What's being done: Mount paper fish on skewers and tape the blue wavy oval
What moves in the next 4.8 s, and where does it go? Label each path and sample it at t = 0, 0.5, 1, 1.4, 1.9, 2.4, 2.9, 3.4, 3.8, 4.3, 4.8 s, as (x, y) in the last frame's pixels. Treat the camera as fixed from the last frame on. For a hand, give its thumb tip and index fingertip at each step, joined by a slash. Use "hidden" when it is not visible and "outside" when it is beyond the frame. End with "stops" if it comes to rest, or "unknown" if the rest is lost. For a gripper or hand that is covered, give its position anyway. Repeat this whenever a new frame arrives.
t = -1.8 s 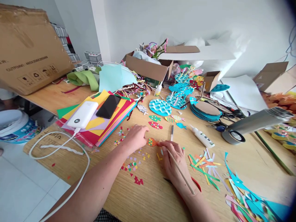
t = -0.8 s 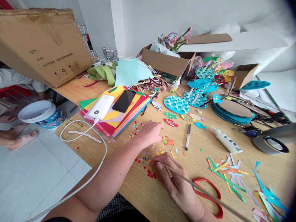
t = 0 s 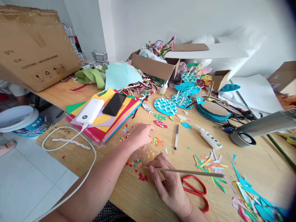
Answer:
wooden skewer: (184, 171) (185, 165) (203, 156) (205, 153) (180, 164) (162, 126) (155, 130) (155, 130) (149, 135) (169, 127) (181, 128)
left hand: (149, 137)/(154, 131) (149, 135)/(154, 129) (149, 136)/(155, 130) (150, 132)/(154, 125) (149, 116)/(148, 110) (130, 105)/(127, 102) (125, 104)/(122, 101) (127, 105)/(123, 101) (127, 105)/(125, 101) (134, 106)/(132, 103) (150, 132)/(155, 124)
right hand: (152, 170)/(148, 173) (153, 164)/(151, 168) (164, 157)/(163, 162) (165, 155)/(163, 158) (147, 162)/(143, 162) (144, 134)/(143, 141) (139, 139)/(137, 142) (138, 139)/(137, 144) (136, 142)/(133, 145) (150, 133)/(148, 140) (165, 131)/(163, 138)

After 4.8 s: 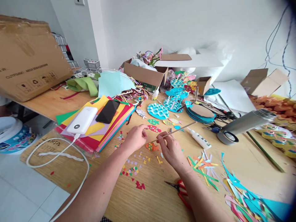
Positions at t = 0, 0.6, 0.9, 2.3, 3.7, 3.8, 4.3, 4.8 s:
wooden skewer: (173, 132) (170, 133) (170, 133) (167, 134) (168, 136) (169, 136) (174, 130) (180, 129)
left hand: (145, 137)/(149, 130) (146, 141)/(152, 134) stops

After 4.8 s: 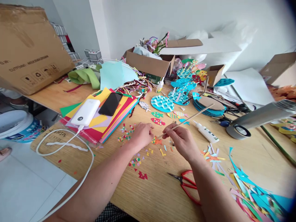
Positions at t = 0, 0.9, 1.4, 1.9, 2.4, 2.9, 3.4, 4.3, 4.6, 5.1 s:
wooden skewer: (186, 121) (154, 148) (151, 152) (182, 125) (157, 142) (183, 123) (174, 125) (152, 147) (147, 151) (185, 127)
left hand: (151, 134)/(154, 128) (155, 122)/(155, 118) (154, 121)/(154, 117) (154, 123)/(155, 120) (152, 120)/(153, 118) (152, 133)/(157, 126) (148, 135)/(157, 130) stops
right hand: (165, 128)/(162, 136) (141, 160)/(138, 162) (140, 159)/(137, 164) (163, 135)/(162, 141) (141, 155)/(140, 159) (166, 132)/(166, 137) (162, 133)/(162, 138) (139, 160)/(136, 164) (137, 161)/(133, 165) (157, 142)/(157, 147)

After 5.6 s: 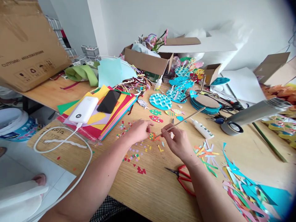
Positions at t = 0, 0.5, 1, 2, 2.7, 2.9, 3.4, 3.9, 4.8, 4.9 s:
wooden skewer: (180, 123) (174, 124) (173, 125) (172, 124) (171, 125) (171, 125) (176, 121) (188, 121) (162, 134) (162, 133)
left hand: (147, 133)/(155, 127) (147, 133)/(155, 127) (146, 133)/(155, 127) (147, 133)/(155, 127) (154, 134)/(156, 125) (154, 135)/(156, 125) (153, 135)/(156, 124) (154, 134)/(156, 124) (153, 126)/(155, 121) (153, 126)/(155, 120)
right hand: (162, 130)/(162, 136) (160, 131)/(161, 138) (159, 132)/(160, 138) (158, 132)/(160, 138) (159, 131)/(158, 135) (160, 131)/(159, 135) (162, 129)/(160, 133) (160, 133)/(160, 138) (150, 145)/(149, 150) (150, 145)/(148, 150)

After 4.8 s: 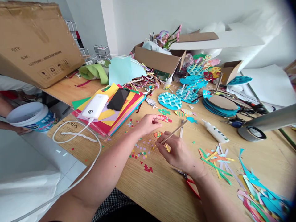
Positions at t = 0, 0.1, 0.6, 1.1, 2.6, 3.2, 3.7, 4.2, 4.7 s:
wooden skewer: (172, 134) (172, 133) (193, 122) (186, 124) (185, 123) (185, 122) (184, 123) (184, 123) (187, 123)
left hand: (162, 125)/(164, 120) (162, 125)/(164, 120) (160, 129)/(164, 123) (158, 133)/(165, 126) (156, 133)/(165, 127) (156, 133)/(165, 127) (159, 134)/(166, 127) (163, 135)/(166, 127) (162, 135)/(165, 128)
right hand: (159, 144)/(157, 149) (159, 144)/(157, 148) (173, 131)/(173, 137) (170, 131)/(170, 137) (169, 131)/(169, 136) (169, 131)/(168, 136) (168, 132)/(168, 137) (169, 130)/(169, 136) (171, 130)/(170, 135)

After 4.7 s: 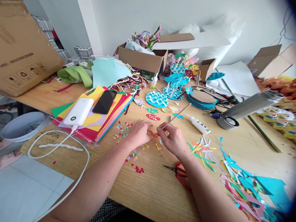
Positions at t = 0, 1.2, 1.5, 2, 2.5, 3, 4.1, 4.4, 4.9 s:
wooden skewer: (172, 120) (145, 150) (141, 154) (165, 130) (175, 121) (173, 122) (170, 123) (170, 123) (183, 114)
left hand: (151, 135)/(154, 126) (144, 110)/(147, 109) (143, 110)/(147, 109) (145, 110)/(147, 109) (147, 125)/(151, 121) (146, 130)/(153, 125) (145, 132)/(154, 127) (145, 132)/(154, 127) (145, 131)/(151, 128)
right hand: (158, 128)/(158, 133) (127, 159)/(123, 162) (126, 160)/(122, 164) (141, 142)/(139, 146) (159, 127)/(158, 134) (157, 127)/(158, 134) (156, 128)/(156, 135) (156, 128)/(156, 134) (169, 120)/(165, 126)

